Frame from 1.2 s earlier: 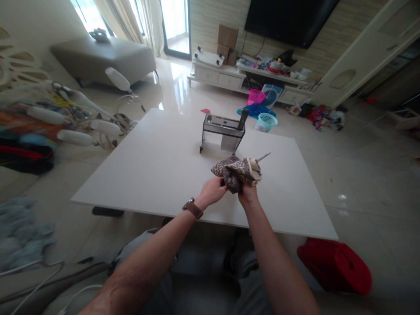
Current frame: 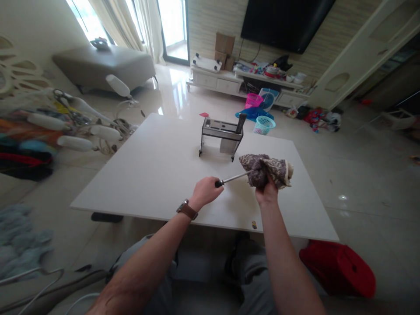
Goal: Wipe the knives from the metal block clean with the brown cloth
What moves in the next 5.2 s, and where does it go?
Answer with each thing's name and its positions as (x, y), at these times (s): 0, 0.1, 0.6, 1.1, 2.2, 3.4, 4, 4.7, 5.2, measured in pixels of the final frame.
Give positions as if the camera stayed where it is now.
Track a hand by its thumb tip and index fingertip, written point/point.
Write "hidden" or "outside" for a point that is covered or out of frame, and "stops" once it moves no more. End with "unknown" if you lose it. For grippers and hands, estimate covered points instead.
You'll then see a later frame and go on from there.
brown patterned cloth: (265, 171) (262, 170) (234, 175) (234, 175) (270, 171) (232, 175) stops
black-handled honing steel: (236, 177) (234, 175) (257, 160) (258, 161) (237, 179) (255, 158) stops
right hand: (264, 170)/(268, 166) (261, 170)/(264, 166) (233, 177)/(244, 164) (235, 177)/(243, 165) (270, 170)/(272, 165) (233, 176)/(241, 163) stops

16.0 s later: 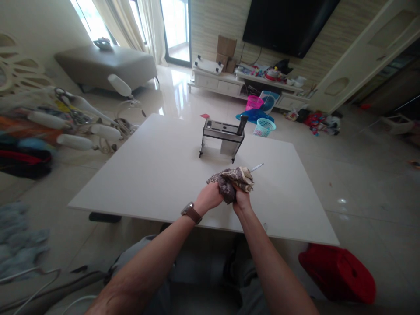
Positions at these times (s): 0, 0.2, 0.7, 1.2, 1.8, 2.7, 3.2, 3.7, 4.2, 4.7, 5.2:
black-handled honing steel: (255, 169) (255, 169) (260, 168) (233, 183) (253, 158) (254, 163) stops
left hand: (223, 191)/(224, 193) (223, 191)/(225, 193) (226, 191)/(225, 193) (215, 191)/(213, 195) (223, 192)/(219, 194) (223, 190)/(224, 192) (225, 193)/(227, 194) (225, 191)/(227, 192) (224, 192)/(226, 194) (225, 195)/(227, 195) unknown
right hand: (231, 180)/(236, 174) (231, 180)/(237, 175) (238, 177)/(244, 169) unknown

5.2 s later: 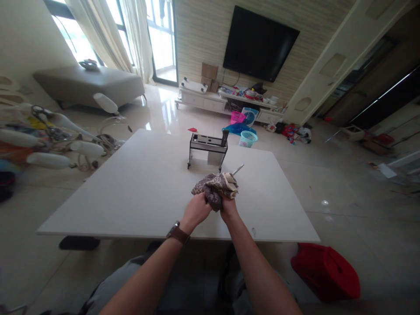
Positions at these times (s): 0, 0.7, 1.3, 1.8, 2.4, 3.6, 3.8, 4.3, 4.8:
brown patterned cloth: (217, 189) (217, 189) (215, 186) (220, 185) (244, 181) (216, 186) stops
black-handled honing steel: (237, 172) (237, 172) (234, 170) (239, 172) (219, 191) (235, 170) stops
right hand: (216, 187)/(225, 176) (217, 189)/(222, 181) (215, 186)/(220, 178) (220, 185)/(226, 177) (246, 179)/(246, 176) (216, 187)/(223, 176) stops

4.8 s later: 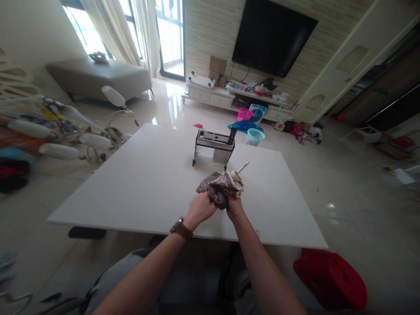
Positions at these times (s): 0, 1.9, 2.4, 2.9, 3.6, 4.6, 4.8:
brown patterned cloth: (221, 186) (232, 183) (243, 181) (252, 180) (223, 185) (258, 180) (251, 180)
black-handled honing steel: (241, 170) (218, 193) (224, 191) (224, 190) (246, 170) (225, 188) (222, 182)
left hand: (217, 201)/(219, 200) (215, 203)/(213, 204) (213, 199)/(211, 202) (212, 193)/(209, 200) (211, 195)/(214, 196) (210, 192)/(209, 196) (210, 188)/(209, 193)
right hand: (221, 188)/(227, 177) (234, 181)/(238, 173) unknown

